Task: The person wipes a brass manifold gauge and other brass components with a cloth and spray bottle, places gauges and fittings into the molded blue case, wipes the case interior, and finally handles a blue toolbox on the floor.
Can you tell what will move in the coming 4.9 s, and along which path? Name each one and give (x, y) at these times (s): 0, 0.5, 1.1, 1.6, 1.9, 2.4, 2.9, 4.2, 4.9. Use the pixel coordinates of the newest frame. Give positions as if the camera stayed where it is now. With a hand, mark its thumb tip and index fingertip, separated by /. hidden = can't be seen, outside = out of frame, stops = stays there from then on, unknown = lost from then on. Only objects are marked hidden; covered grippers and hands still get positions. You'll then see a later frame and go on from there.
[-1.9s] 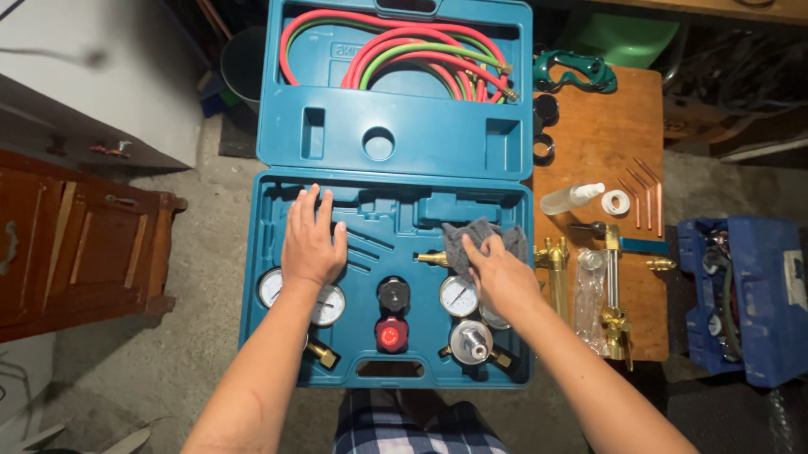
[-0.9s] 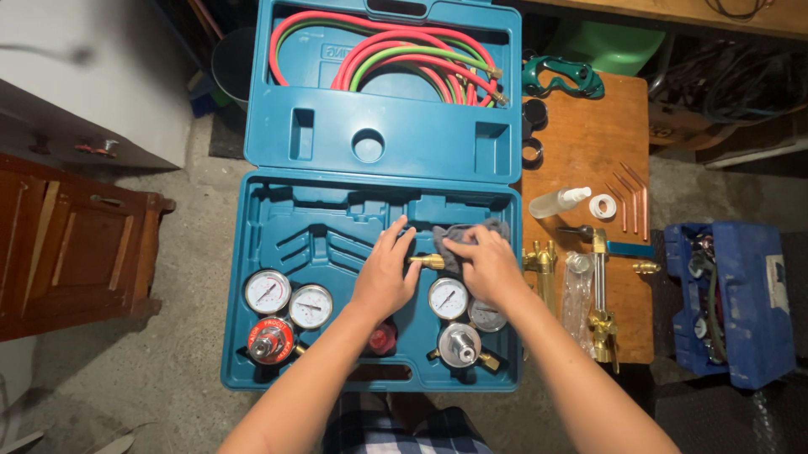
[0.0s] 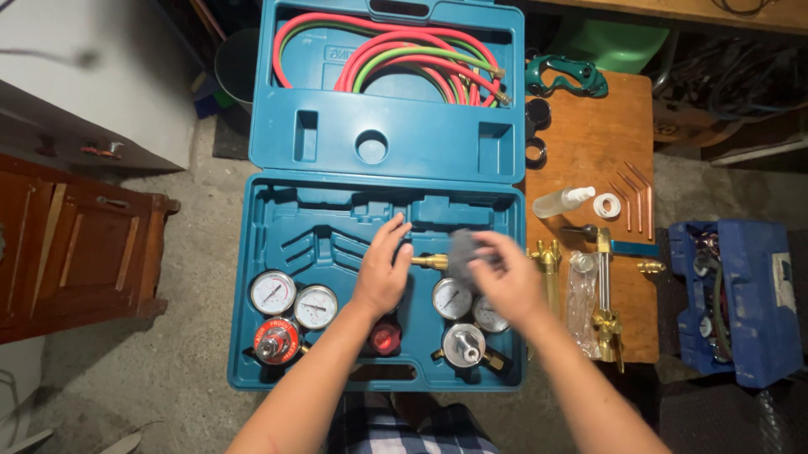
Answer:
grey cloth: (465, 256) (430, 283) (461, 238) (442, 192) (451, 192) (490, 193) (495, 193) (509, 228) (511, 258)
left hand: (408, 249)/(407, 225) (402, 249)/(401, 222) (405, 249)/(404, 223) (412, 256)/(406, 227) (411, 258)/(407, 228) (413, 258)/(408, 230) (416, 259)/(409, 230) (432, 278)/(410, 236) (431, 278)/(410, 239)
right hand: (474, 267)/(472, 243) (412, 329)/(416, 287) (471, 249)/(477, 240) (434, 229)/(431, 200) (446, 227)/(444, 200) (476, 216)/(488, 217) (468, 223)/(467, 206) (489, 248)/(499, 258) (531, 236)/(522, 244)

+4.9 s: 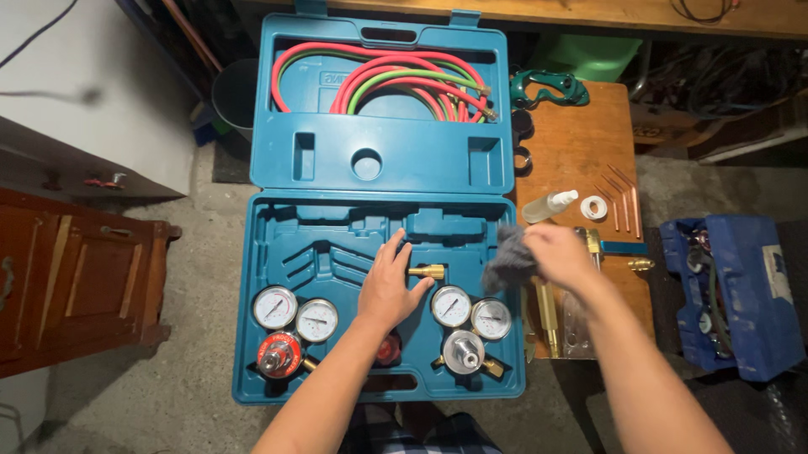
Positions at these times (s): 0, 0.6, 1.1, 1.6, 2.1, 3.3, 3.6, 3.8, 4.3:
grey cloth: (509, 260) (496, 213) (496, 215) (496, 243) (549, 284) outside outside outside outside
left hand: (432, 283)/(410, 245) (432, 284)/(411, 246) (431, 284)/(410, 246) (433, 281)/(411, 245) (540, 326)/(531, 265) outside outside outside outside
right hand: (526, 237)/(518, 245) (477, 273)/(490, 251) (485, 253)/(481, 249) (525, 268)/(518, 254) (615, 286)/(618, 250) outside outside outside outside

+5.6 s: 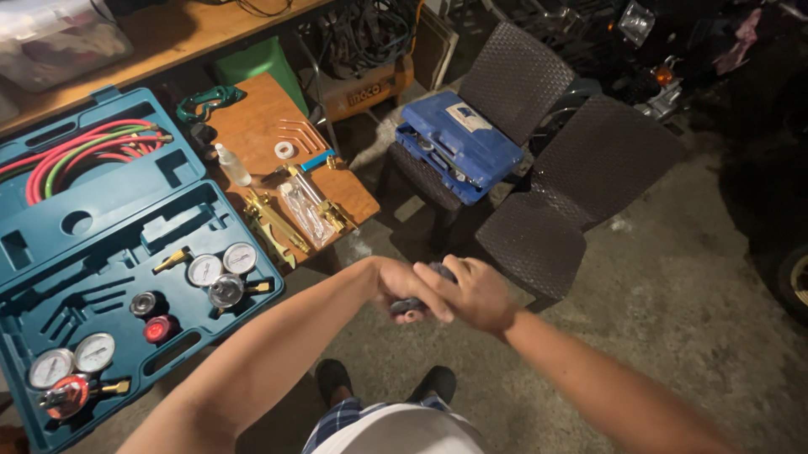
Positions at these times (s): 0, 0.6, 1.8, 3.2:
grey cloth: (427, 285) (446, 248) (460, 225) (465, 226)
left hand: (450, 319)/(435, 315) (433, 253)/(431, 250) (442, 230)/(436, 227) (449, 228)/(444, 229)
right hand: (440, 295)/(421, 268) (450, 249)/(458, 247) (452, 240)/(452, 227) (457, 239)/(460, 232)

